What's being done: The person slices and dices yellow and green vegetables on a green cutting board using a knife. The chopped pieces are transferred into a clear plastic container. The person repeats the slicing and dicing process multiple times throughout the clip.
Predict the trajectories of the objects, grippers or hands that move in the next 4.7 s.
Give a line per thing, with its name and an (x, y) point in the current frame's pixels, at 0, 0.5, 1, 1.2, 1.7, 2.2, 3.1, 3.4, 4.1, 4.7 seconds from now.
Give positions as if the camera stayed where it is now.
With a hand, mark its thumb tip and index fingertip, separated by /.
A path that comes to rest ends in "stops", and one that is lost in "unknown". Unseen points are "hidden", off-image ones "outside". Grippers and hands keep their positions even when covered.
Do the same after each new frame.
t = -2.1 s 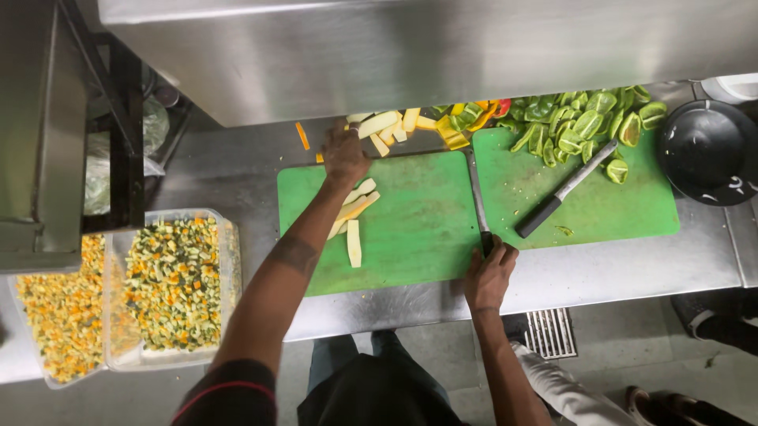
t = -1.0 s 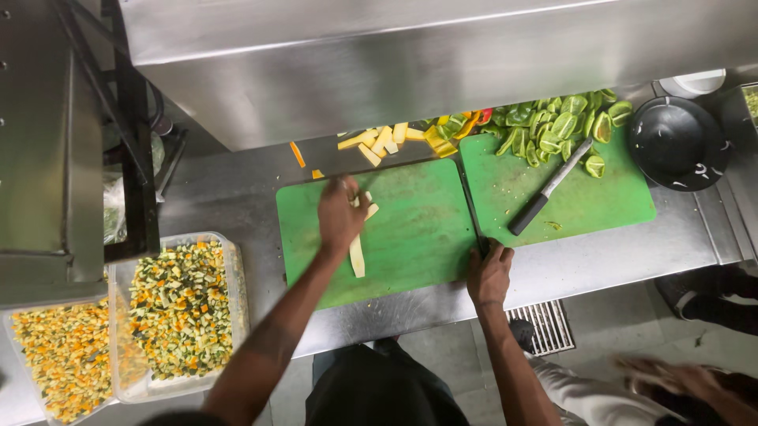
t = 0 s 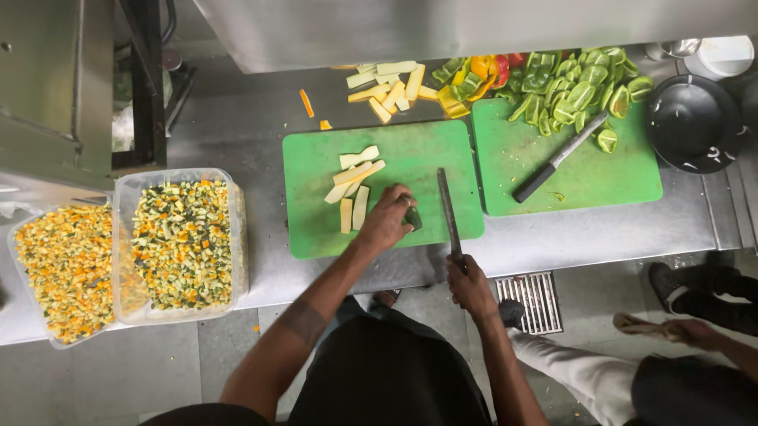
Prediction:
long kitchen knife with black handle: (450, 219) (454, 214) (428, 222) (427, 223) (427, 226) (423, 209) (422, 229) (423, 226) (420, 230) (415, 217)
yellow zucchini slab: (352, 173) (352, 173) (352, 173) (352, 173) (352, 173) (352, 173) (359, 165) (385, 201) (409, 212) (402, 208)
left hand: (413, 230)/(414, 206) (412, 226)/(417, 202) (413, 235)/(415, 203) (413, 238)/(414, 204) (412, 230)/(413, 200) (411, 225)/(411, 202) (355, 170)/(352, 162) (385, 191)/(378, 189) (401, 220)/(402, 198) (398, 217)/(398, 200)
right hand: (452, 264)/(451, 265) (451, 258)/(455, 261) (432, 262)/(441, 264) (433, 275)/(440, 272) (432, 265)/(446, 253) (427, 261)/(434, 253) (426, 269)/(436, 267) (425, 270)/(432, 268) (424, 269)/(439, 263) (422, 267)/(429, 262)

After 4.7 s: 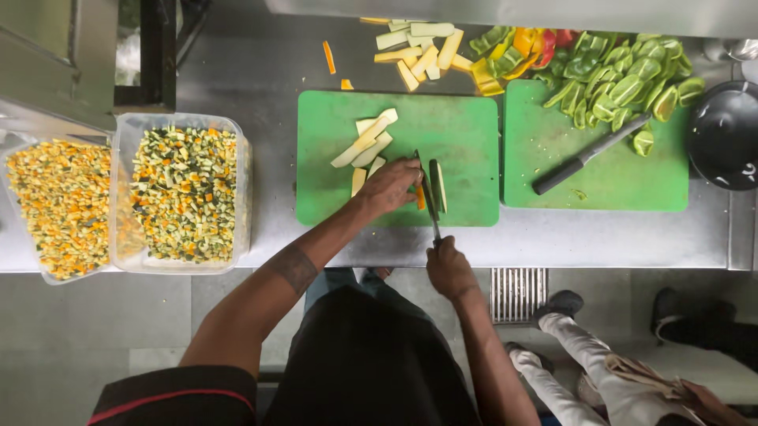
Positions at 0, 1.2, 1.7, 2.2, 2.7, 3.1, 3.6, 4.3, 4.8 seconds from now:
long kitchen knife with black handle: (430, 204) (429, 216) (427, 212) (419, 212) (423, 202) (416, 215) (428, 209) (421, 209) (421, 214)
green zucchini slab: (372, 149) (407, 200) (416, 205) (415, 206) (418, 204) (423, 190) stops
green zucchini slab: (375, 170) (375, 170) (375, 170) (375, 170) (375, 170) (372, 174) (382, 177) (408, 200) (413, 204)
left hand: (416, 201)/(418, 184) (407, 194)/(398, 199) (409, 217)/(413, 194) (410, 213)/(411, 193) (414, 207)/(414, 188) (353, 188)/(351, 184) (375, 192)/(377, 174) (403, 212)/(408, 189) (403, 211)/(405, 190)
right hand: (430, 254)/(439, 251) (430, 260)/(436, 265) (426, 259)/(439, 257) (423, 252)/(437, 245) (424, 248)/(431, 248) (418, 262)/(427, 262) (426, 255)/(435, 259) (422, 251)/(435, 252) (418, 256)/(434, 249)

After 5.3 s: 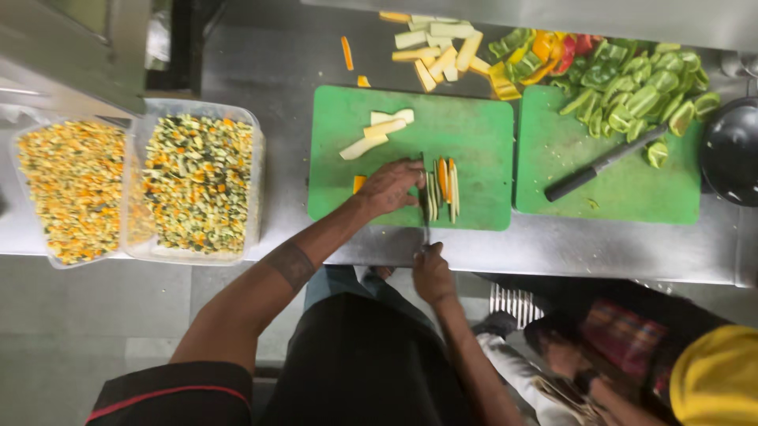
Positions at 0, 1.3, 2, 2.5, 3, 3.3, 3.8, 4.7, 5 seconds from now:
long kitchen knife with black handle: (425, 209) (417, 197) (409, 218) (421, 202) (417, 194) (420, 196) (418, 205) (419, 187) (416, 184)
short yellow zucchini slab: (359, 186) (407, 197) (423, 185) stops
yellow zucchini slab: (385, 128) (385, 128) (380, 122) (402, 198) (408, 196) (410, 200) (424, 193) stops
green zucchini slab: (362, 147) (362, 147) (362, 147) (362, 147) (362, 147) (362, 147) (379, 156) (407, 185) (408, 185)
left hand: (416, 205)/(418, 186) (403, 206)/(406, 193) (380, 126)/(376, 121) (400, 200)/(397, 185) (402, 204)/(404, 189) (404, 196)/(406, 184) (386, 163)/(378, 159) (405, 200)/(406, 179) (404, 198)/(406, 180)

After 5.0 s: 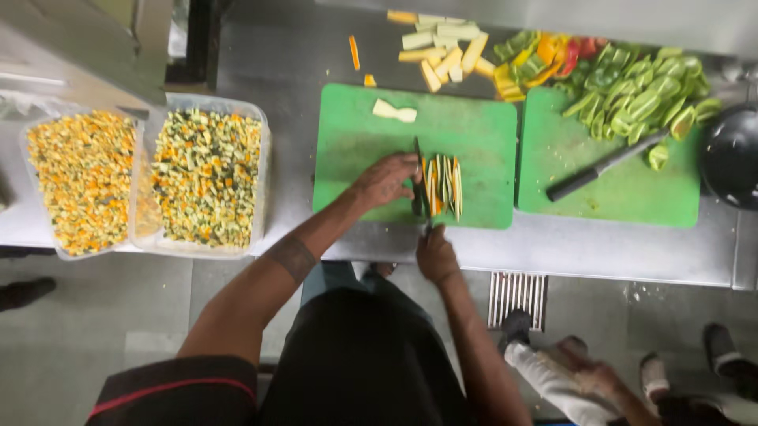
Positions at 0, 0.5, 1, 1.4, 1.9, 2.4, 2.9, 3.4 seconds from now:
long kitchen knife with black handle: (424, 193) (427, 200) (434, 218) (421, 216) (428, 209) (416, 200) (415, 205) (415, 209)
green zucchini slab: (418, 195) (424, 198) (430, 183) stops
narrow-waisted green zucchini slab: (394, 112) (394, 112) (389, 102) (387, 125) (412, 202) (407, 201) (405, 204) (415, 211)
left hand: (412, 208)/(415, 189) (414, 200)/(413, 187) (395, 118)/(390, 115) (389, 138)/(382, 133) (402, 211)/(402, 186) stops
right hand: (422, 245)/(437, 241) (424, 246)/(431, 244) (437, 256)/(448, 255) (426, 261)/(435, 260) (427, 252)/(436, 250) (420, 253)/(436, 244) (425, 252)/(438, 245) (417, 256)/(420, 258)

